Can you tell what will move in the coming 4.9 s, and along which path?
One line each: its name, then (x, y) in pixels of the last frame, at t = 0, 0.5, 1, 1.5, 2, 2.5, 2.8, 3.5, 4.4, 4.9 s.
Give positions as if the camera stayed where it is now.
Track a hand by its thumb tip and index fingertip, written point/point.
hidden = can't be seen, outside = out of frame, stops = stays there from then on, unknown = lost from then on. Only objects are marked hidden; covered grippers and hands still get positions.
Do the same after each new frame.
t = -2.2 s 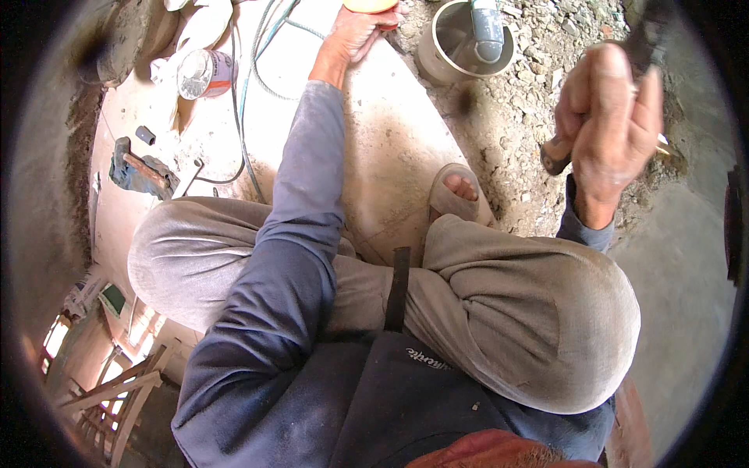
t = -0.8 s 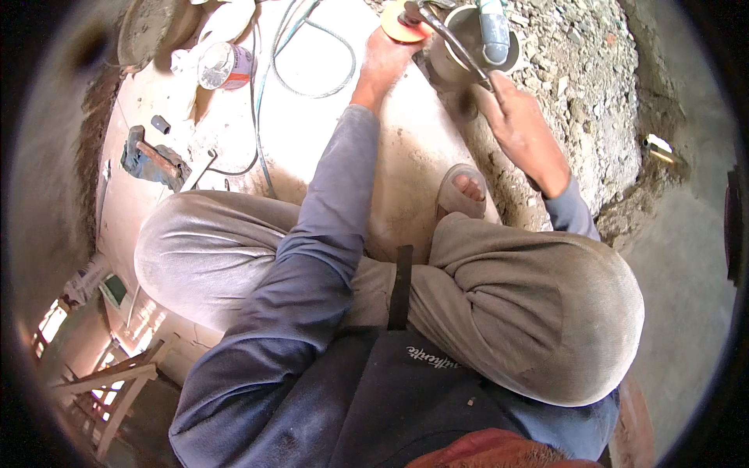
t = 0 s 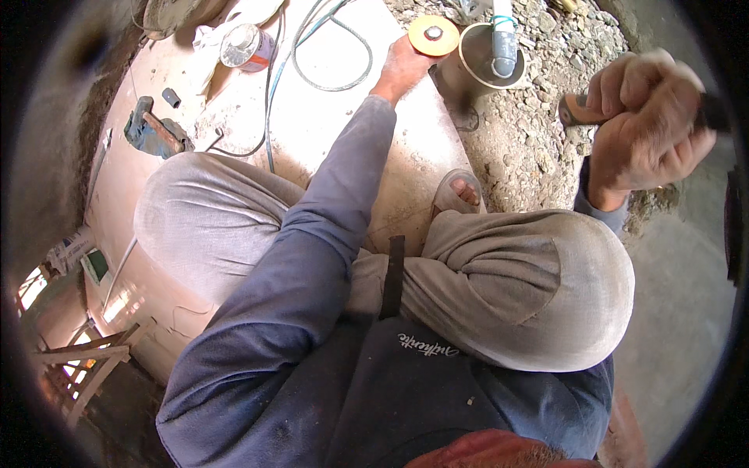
claw hammer: (702, 111) (607, 51) (557, 86) (576, 77) (548, 39) (513, 38) (554, 91) hidden (495, 51) (607, 54)
chisel with orange grip and hand guard: (433, 37) (440, 42) (427, 10) (445, 33) (444, 24) (444, 23) (445, 22) (448, 28) (440, 31) (431, 8)
left hand: (449, 54)/(439, 37) (451, 56)/(445, 43) (434, 16)/(435, 6) (453, 51)/(450, 32) (452, 37)/(454, 25) (456, 38)/(462, 24) (452, 42)/(457, 29) (451, 48)/(452, 26) (454, 56)/(452, 34) (433, 2)/outside
right hand: (631, 89)/(606, 74) (582, 62)/(569, 57) (541, 112)/(538, 111) (543, 97)/(544, 88) (537, 49)/(530, 40) (509, 36)/(507, 37) (549, 5)/(545, 6) (509, 43)/(509, 42) (516, 71)/(517, 67) (589, 67)/(578, 65)

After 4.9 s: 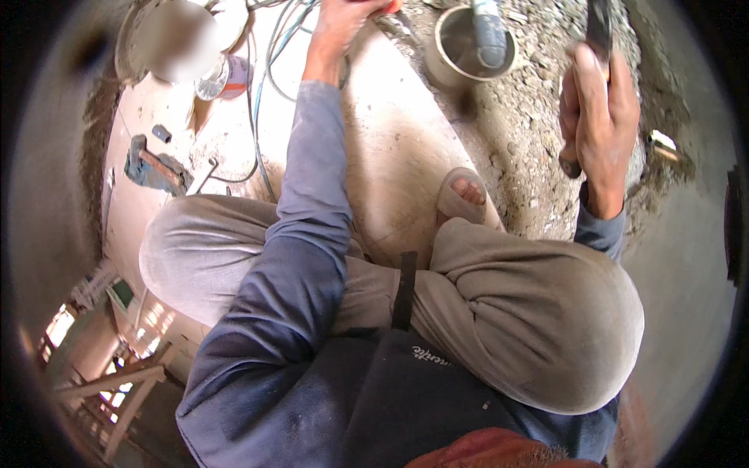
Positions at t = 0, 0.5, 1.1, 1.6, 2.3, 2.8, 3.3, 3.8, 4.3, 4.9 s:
claw hammer: (598, 35) (555, 23) (559, 150) (526, 193) stops
chisel with orange grip and hand guard: (386, 6) (425, 6) (327, 13) (266, 30) (267, 45) stops
left hand: outside (430, 20)/(428, 3) outside (270, 37)/(248, 26) (317, 38)/(293, 28) stops
right hand: (577, 49)/(564, 47) (508, 58)/(511, 51) (548, 188)/(547, 191) (544, 172)/(553, 162) (495, 64)/(501, 51) (540, 124)/(549, 116) (542, 81)/(553, 77) (585, 170)/(590, 172) (484, 69)/(500, 52) (560, 149)/(566, 149)

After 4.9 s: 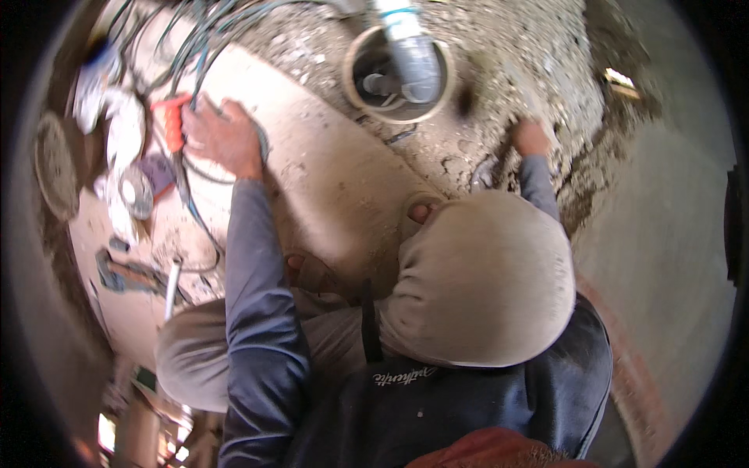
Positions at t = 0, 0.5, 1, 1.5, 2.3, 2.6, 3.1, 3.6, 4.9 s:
left hand: (228, 99)/(200, 94) (231, 99)/(199, 96) (234, 93)/(204, 87) (236, 102)/(206, 101) (235, 96)/(204, 93) (234, 92)/(203, 88) (243, 93)/(212, 89) (241, 95)/(209, 92) (231, 97)/(203, 90)
right hand: (516, 125)/(522, 122) (389, 54)/(382, 60) (349, 37)/(359, 35) (382, 32)/(379, 41) (387, 33)/(376, 22) (450, 64)/(442, 43) (558, 102)/(561, 99) outside outside

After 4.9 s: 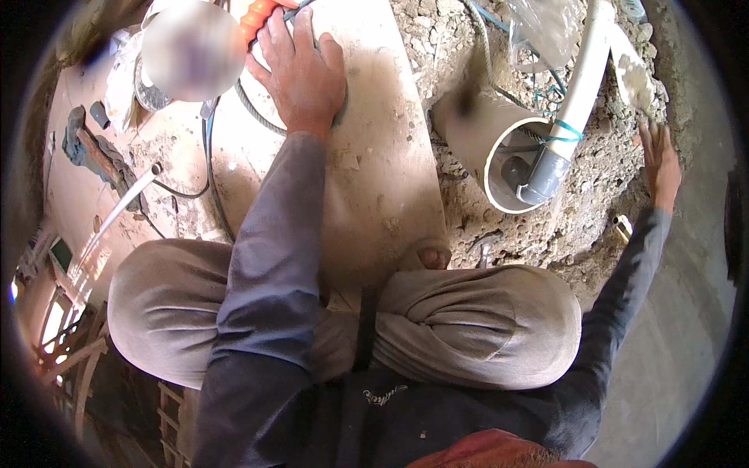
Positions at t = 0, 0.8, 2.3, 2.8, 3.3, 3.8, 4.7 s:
trowel with wooden handle: (633, 80) (479, 82) (502, 85) (541, 207) (444, 151) (434, 155) (558, 201)
left hand: (333, 38)/(308, 8) (340, 33)/(312, 6) (336, 39)/(301, 16) (339, 31)/(316, 5) (344, 23)/(335, 4) (260, 65)/outside (77, 189)/(85, 95)
right hand: (645, 131)/(654, 124) (529, 171)/(534, 153) (559, 118)/(554, 115) (530, 269)/(540, 248) (462, 213)/(460, 198) (463, 219)/(468, 208) (542, 227)/(546, 216)

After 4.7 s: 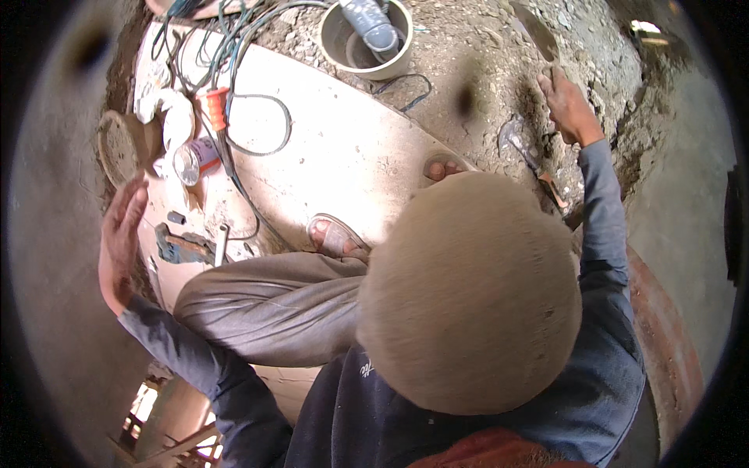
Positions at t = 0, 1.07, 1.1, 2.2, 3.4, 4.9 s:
trowel with wooden handle: (543, 46) (453, 20) (458, 17) (494, 71) (530, 43) (459, 127)
left hand: (141, 191)/(142, 175) (148, 175)/(151, 164) (151, 169)/(154, 158) (138, 190)/(144, 177) (142, 180)/(145, 167) (145, 168)/(149, 160)
right hand: (530, 71)/(538, 64) (460, 37)/(452, 43) (460, 24)/(450, 33) (488, 79)/(481, 89) (533, 56)/(527, 62) (440, 93)/(438, 106)

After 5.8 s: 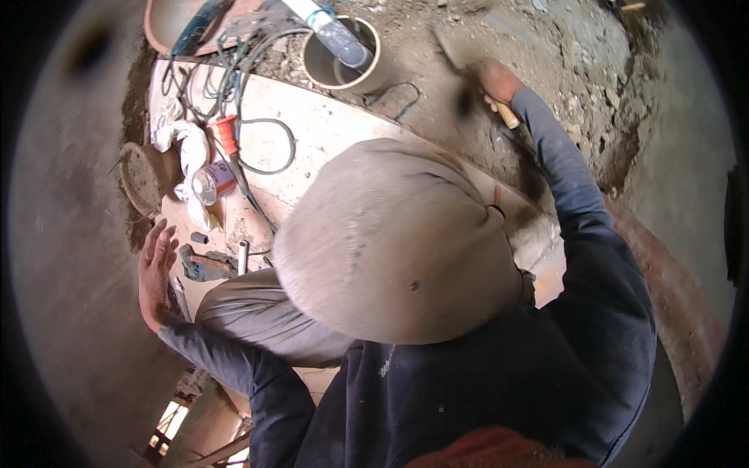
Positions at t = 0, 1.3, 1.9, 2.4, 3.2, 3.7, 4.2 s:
trowel with wooden handle: (462, 61) (399, 121) (405, 116) (366, 106) (491, 81) (507, 98) (507, 98)
short black wire: (407, 97) (407, 97) (407, 97) (407, 97) (407, 97) (407, 97) (438, 126)
left hand: (160, 231)/(165, 221) (180, 210)/(181, 193) (183, 209)/(185, 196) (199, 178)/(201, 168) (182, 207)/(181, 196) (198, 183)/(197, 174) (204, 163)/(202, 156)
right hand: (462, 64)/(467, 82) (490, 109)/(495, 96) (457, 115)/(448, 97) (480, 116)/(458, 102) (575, 107)/(566, 91) (429, 81)/(435, 71) (437, 76)/(443, 86)

